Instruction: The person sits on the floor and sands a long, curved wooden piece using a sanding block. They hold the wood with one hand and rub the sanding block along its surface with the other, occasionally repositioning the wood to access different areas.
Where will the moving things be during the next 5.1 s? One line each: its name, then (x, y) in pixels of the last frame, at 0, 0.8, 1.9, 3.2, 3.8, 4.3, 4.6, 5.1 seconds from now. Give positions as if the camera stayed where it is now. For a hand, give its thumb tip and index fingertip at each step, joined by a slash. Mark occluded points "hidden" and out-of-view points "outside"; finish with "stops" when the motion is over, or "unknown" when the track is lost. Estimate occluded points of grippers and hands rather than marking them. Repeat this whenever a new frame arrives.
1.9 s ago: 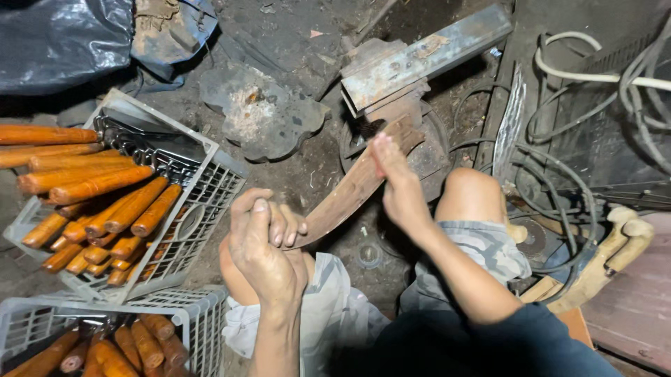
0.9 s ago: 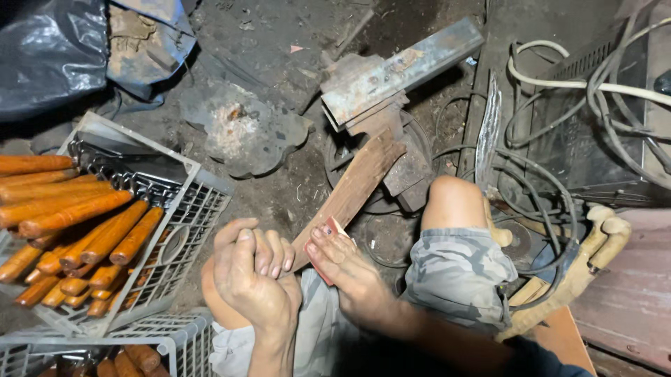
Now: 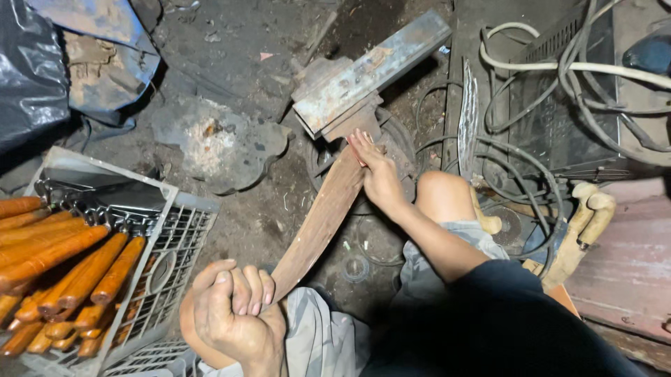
long curved wooden piece: (323, 220) (328, 222) (327, 203) (363, 184) (367, 185) stops
red sanding block: (359, 151) (363, 169) (351, 157) (354, 103) (353, 113) (358, 112) (357, 91) (361, 117)
left hand: (219, 276)/(230, 268) (220, 299)/(229, 288) (250, 287)/(250, 278) (365, 267)/(371, 285) (371, 268)/(377, 282) (375, 269)/(379, 275) (375, 268)/(376, 267) (376, 270)/(380, 273)
right hand: (363, 182)/(345, 157) (371, 207)/(360, 167) (354, 175)/(344, 144) (349, 126)/(349, 102) (349, 133)/(349, 107) (352, 134)/(351, 108) (351, 104)/(352, 85) (358, 128)/(355, 107)

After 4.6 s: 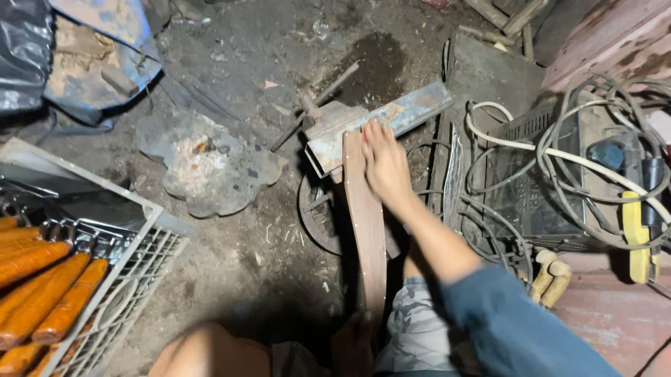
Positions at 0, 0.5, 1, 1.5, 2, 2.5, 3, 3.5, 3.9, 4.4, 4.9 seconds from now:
red sanding block: (373, 135) (375, 160) (377, 168) (371, 185) (365, 205) (363, 222) (360, 219) (360, 231) (365, 192) (362, 167) (370, 167)
left hand: (367, 312)/(365, 311) (369, 315)/(370, 317) (368, 317)/(373, 323) (367, 313)/(374, 314) (365, 310)/(370, 327) (364, 307)/(370, 321) (366, 306)/(371, 322) (368, 308)/(372, 316) (369, 309)/(372, 322) stops
right hand: (366, 145)/(368, 128) (371, 170)/(369, 149) (372, 178)/(370, 156) (369, 196)/(364, 173) (366, 221)/(356, 199) (364, 237)/(353, 214) (362, 234)/(350, 213) (367, 254)/(351, 230) (357, 214)/(351, 186) (361, 189)/(352, 162) (367, 184)/(363, 161)

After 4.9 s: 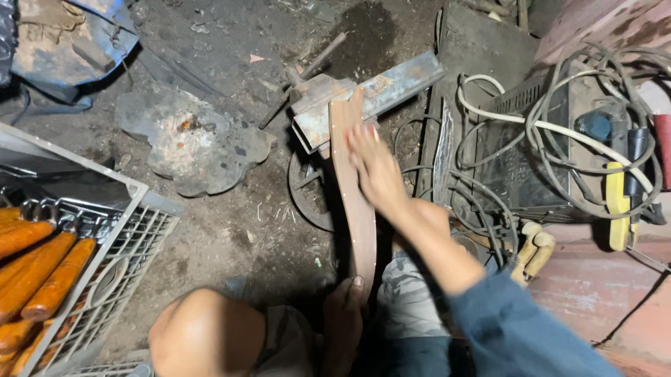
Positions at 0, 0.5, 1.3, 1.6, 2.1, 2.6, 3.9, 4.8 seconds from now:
long curved wooden piece: (358, 196) (356, 198) (359, 183) (359, 186) (358, 187) (358, 193) (357, 185) (353, 180)
red sanding block: (361, 139) (361, 132) (385, 214) (379, 146) (377, 144) (377, 158) (360, 180) (357, 197)
left hand: (359, 281)/(365, 299) (357, 281)/(364, 301) (353, 243)/(374, 247) (359, 238)/(374, 259) (359, 239)/(372, 260) (360, 249)/(372, 261) (359, 263)/(375, 288) (359, 261)/(375, 278)
right hand: (357, 157)/(354, 134) (354, 152)/(352, 131) (373, 245)/(369, 219) (366, 161)/(366, 137) (364, 159)/(365, 137) (364, 179)/(363, 157) (356, 198)/(344, 176) (355, 219)/(345, 193)

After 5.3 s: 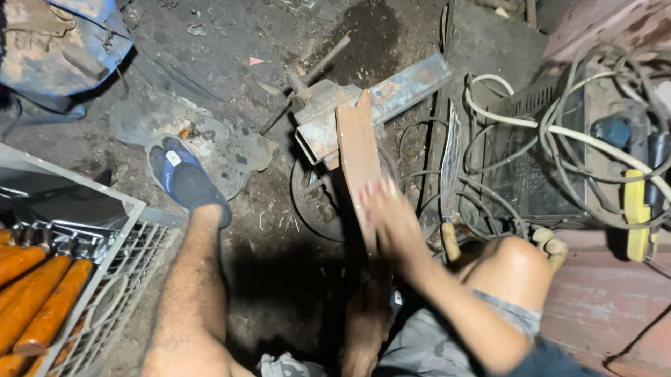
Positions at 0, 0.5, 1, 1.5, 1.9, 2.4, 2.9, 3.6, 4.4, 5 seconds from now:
long curved wooden piece: (366, 191) (362, 193) (370, 202) (371, 203) (365, 199) (364, 203) (366, 203) (372, 202) (334, 244) (379, 250)
red sanding block: (375, 196) (376, 185) (386, 162) (385, 143) (387, 198) (375, 190) (376, 208) (380, 196) (393, 179) (429, 159)
left hand: (374, 280)/(390, 295) (374, 280)/(390, 305) (375, 278)/(390, 296) (375, 280)/(391, 296) (375, 282)/(391, 296) (374, 283)/(391, 301) (377, 289)/(393, 304) (368, 281)/(385, 310) (186, 343)/(275, 272) (368, 329)/(381, 278)
right hand: (370, 215)/(362, 190) (374, 201)/(363, 178) (378, 181)/(373, 157) (376, 165)/(374, 142) (383, 215)/(373, 191) (368, 202)/(363, 178) (374, 218)/(363, 196) (384, 208)/(372, 187) (410, 174)/(409, 174) (431, 169)/(432, 141)

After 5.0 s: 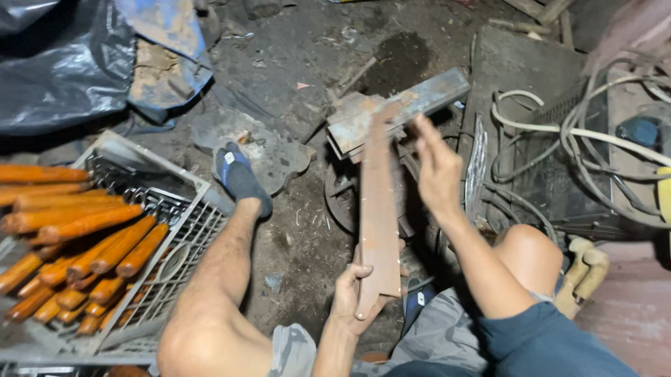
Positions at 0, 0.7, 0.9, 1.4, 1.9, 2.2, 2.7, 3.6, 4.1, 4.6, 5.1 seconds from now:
long curved wooden piece: (380, 209) (371, 200) (373, 204) (377, 201) (373, 192) (378, 194) (381, 189) (388, 193) (387, 195) (385, 193) (385, 189)
red sanding block: (416, 131) (369, 152) (375, 181) (371, 179) (359, 151) (358, 144) (355, 105) (359, 134) (356, 149) (360, 100) (360, 105)
left hand: (366, 270)/(383, 237) (380, 258)/(385, 240) (384, 258)/(386, 245) (389, 248)/(394, 247) (387, 236)/(400, 238) (390, 240)/(405, 246) (394, 243)/(406, 247) (395, 242)/(394, 237) (395, 246)/(401, 244) (398, 249)/(403, 253) (398, 238)/(405, 238)
right hand: (419, 139)/(418, 115) (369, 174)/(367, 151) (370, 181)/(363, 166) (377, 208)/(376, 177) (364, 173)/(364, 148) (365, 160)/(363, 137) (357, 128)/(363, 105) (358, 135)/(367, 108) (356, 150)/(361, 124) (359, 121)/(367, 94) (362, 114)/(371, 91)

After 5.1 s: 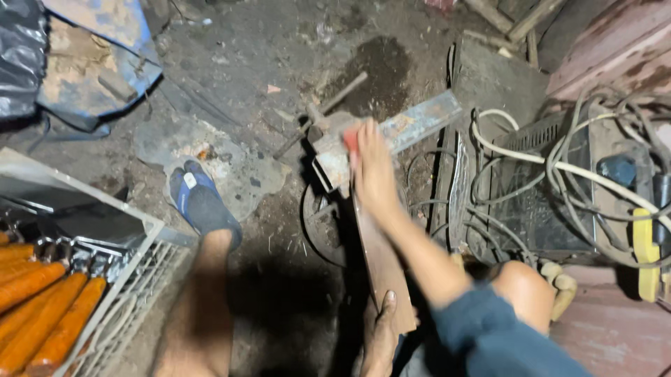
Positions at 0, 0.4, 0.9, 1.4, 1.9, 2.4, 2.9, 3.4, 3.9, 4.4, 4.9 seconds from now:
long curved wooden piece: (374, 230) (370, 235) (367, 227) (364, 221) (367, 228) (374, 228) (368, 229) (370, 230) (374, 222) (368, 222) (371, 226)
red sanding block: (354, 140) (350, 153) (346, 211) (352, 234) (353, 228) (372, 255) (362, 214) (356, 175) (394, 233) (387, 237) (365, 175)
left hand: (391, 291)/(396, 287) (387, 294)/(392, 288) (383, 288)/(391, 285) (379, 291)/(386, 286) (381, 292)/(386, 290) (384, 291)/(377, 281) (384, 296)/(386, 294) (390, 292)/(403, 295) (376, 282)/(384, 278) (374, 280)/(386, 280) (400, 295)/(396, 291)
right hand: (356, 152)/(368, 125) (351, 159)/(365, 129) (352, 221)/(351, 190) (356, 234)/(348, 211) (360, 244)/(346, 229) (373, 257)/(364, 230) (360, 222)/(356, 196) (361, 201)/(357, 178) (384, 252)/(382, 227) (370, 244)/(367, 219) (361, 204)/(351, 179)

